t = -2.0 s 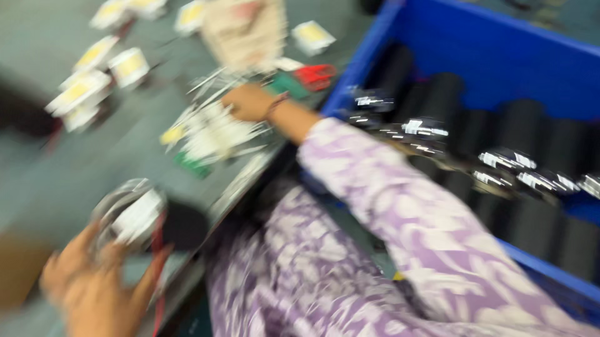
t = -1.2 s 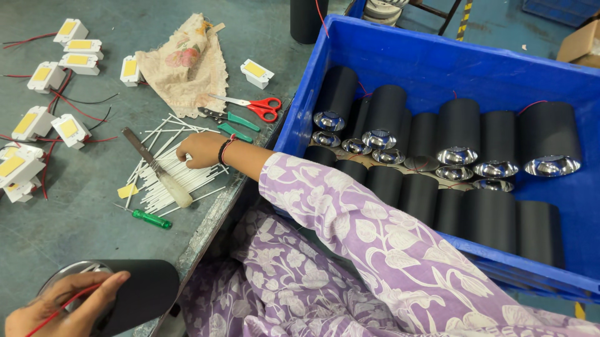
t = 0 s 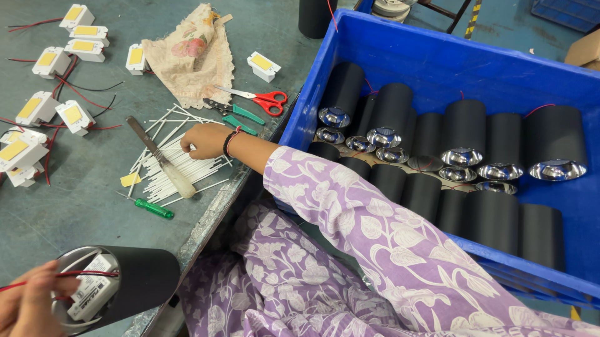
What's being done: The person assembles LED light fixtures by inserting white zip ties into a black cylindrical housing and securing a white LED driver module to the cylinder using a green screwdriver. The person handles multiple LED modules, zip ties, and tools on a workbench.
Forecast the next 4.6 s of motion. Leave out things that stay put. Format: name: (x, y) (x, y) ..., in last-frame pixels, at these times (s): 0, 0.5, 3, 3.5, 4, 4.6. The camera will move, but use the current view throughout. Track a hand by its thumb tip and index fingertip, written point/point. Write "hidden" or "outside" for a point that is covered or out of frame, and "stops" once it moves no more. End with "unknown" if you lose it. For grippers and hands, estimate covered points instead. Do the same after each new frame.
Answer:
black cylindrical housing with driver fitted: (116, 284) outside stops
black cylindrical housing: (391, 114) (391, 114) (386, 114) (393, 124) (368, 111) (109, 268)
left hand: (35, 285)/(51, 279) (22, 299)/(31, 282) unknown
right hand: (193, 155)/(190, 152) (193, 155)/(191, 152) (381, 97)/(397, 79) (391, 92)/(409, 91) (355, 77)/(368, 75) (88, 329)/(118, 286)

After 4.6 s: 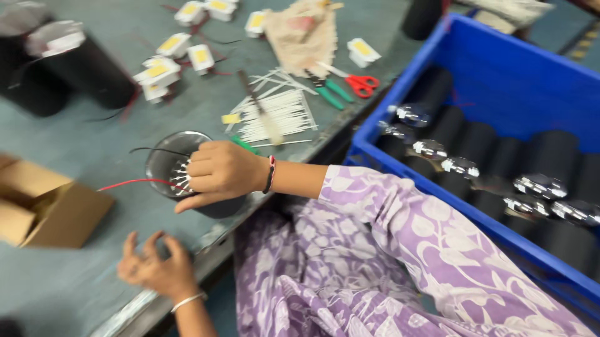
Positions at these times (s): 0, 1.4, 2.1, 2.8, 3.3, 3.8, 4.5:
black cylindrical housing: (197, 176) (176, 176) (183, 174) (213, 183) stops
thin white tie sleeve: hidden hidden (262, 66) (193, 96) (202, 59) (198, 66) (187, 128)
left hand: (165, 241)/(162, 239) (156, 223)/(124, 211) (181, 181)/(158, 163) (207, 155)/(195, 148) (199, 151)/(196, 146) (201, 152)/(198, 147) (212, 167)/(200, 159)
right hand: (181, 211)/(211, 185) (273, 109)/(270, 109) (288, 66)/(280, 62) (203, 123)/(188, 105) (206, 95)/(200, 88) (207, 99)/(199, 87) (208, 159)/(202, 153)

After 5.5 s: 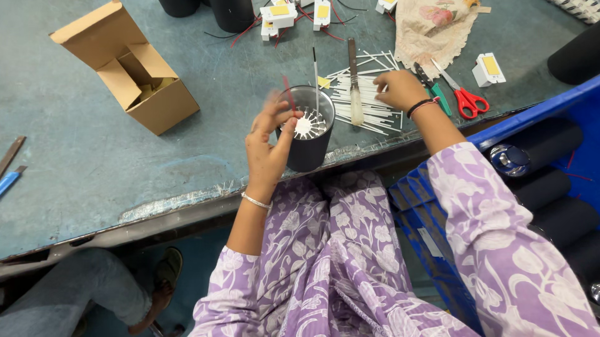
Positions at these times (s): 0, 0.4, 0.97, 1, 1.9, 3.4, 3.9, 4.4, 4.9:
thin white tie sleeve: hidden hidden hidden hidden (393, 55) (319, 93) (336, 82) (330, 79) (315, 71)
left hand: (295, 119)/(274, 91) (298, 121)/(297, 111) (300, 121)/(300, 111) (301, 122)/(300, 112) (305, 128)/(308, 119) (299, 126)/(296, 121) (296, 120)/(287, 125) (296, 121)/(293, 125) (298, 123)/(294, 122)
right hand: (377, 96)/(376, 83) (380, 100)/(373, 95) (381, 105)/(376, 98) (382, 105)/(377, 99) (358, 76)/(354, 66) (314, 109)/(307, 98) (311, 103)/(317, 96) (311, 104)/(317, 96) (311, 105)/(305, 78)

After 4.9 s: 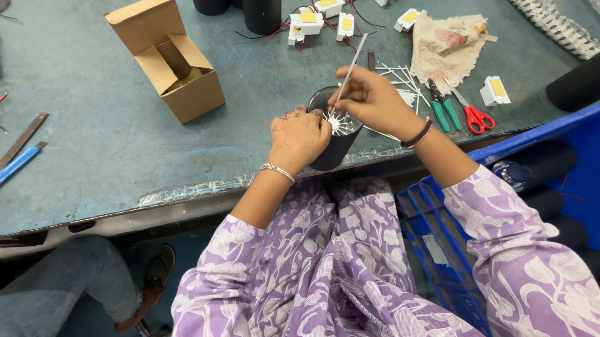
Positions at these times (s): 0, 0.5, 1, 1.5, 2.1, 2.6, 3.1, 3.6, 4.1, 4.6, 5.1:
black cylindrical housing: (335, 128) (333, 137) (329, 125) (328, 127) (339, 127) (251, 123) (248, 126) (248, 122) (246, 127) (239, 117) (243, 127)
thin white tie sleeve: (356, 78) (359, 79) (358, 68) (357, 73) (357, 87) (309, 121) (307, 134) hidden hidden hidden hidden
thin white tie sleeve: (349, 73) (326, 95) (326, 100) (312, 107) (312, 108) (297, 140) (296, 150) hidden hidden hidden hidden
left hand: (323, 122)/(318, 121) (334, 134)/(307, 99) (340, 163)/(301, 112) (339, 166)/(301, 118) (353, 152)/(299, 79) (279, 156)/(296, 111) (329, 169)/(344, 140) (311, 145)/(310, 138) (317, 145)/(316, 140) (316, 148)/(316, 141) (320, 159)/(314, 158)
right hand: (339, 105)/(335, 79) (323, 125)/(329, 116) (318, 123)/(314, 114) (319, 126)/(311, 108) (358, 155)/(359, 150) (359, 162)/(356, 157) (358, 164)/(355, 159) (358, 159)/(355, 154) (349, 55)/(356, 43) unknown

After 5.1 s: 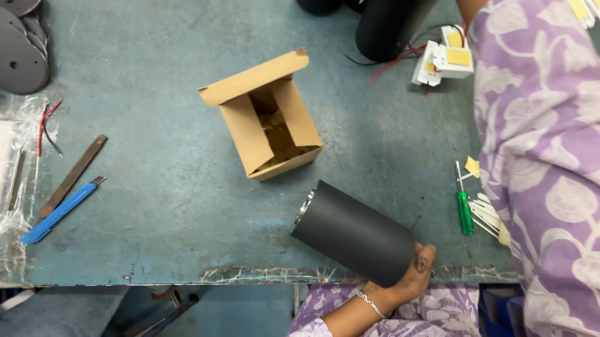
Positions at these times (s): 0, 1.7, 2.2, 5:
black cylindrical housing: (354, 232) (358, 227) (347, 243) (354, 240)
white LED driver module: hidden hidden outside (596, 157)
left hand: (426, 263)/(421, 263) (423, 251)/(421, 254) (414, 259)/(418, 252) (411, 243)/(416, 237)

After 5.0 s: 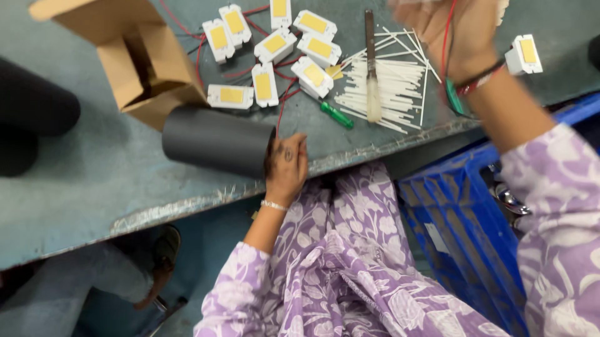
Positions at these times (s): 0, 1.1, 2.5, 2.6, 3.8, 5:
green screwdriver: (333, 113) (333, 113) (335, 110) (334, 108) (323, 108) (337, 144)
white LED driver module: (420, 6) (334, 224) (315, 150) stops
left hand: (304, 146)/(305, 138) (309, 163)/(308, 153) (309, 169)/(307, 164) stops
right hand: outside/(412, 24) (342, 231)/(333, 216) (344, 124)/(342, 111) (343, 116)/(340, 104) (335, 116)/(328, 101) (348, 122)/(335, 143)

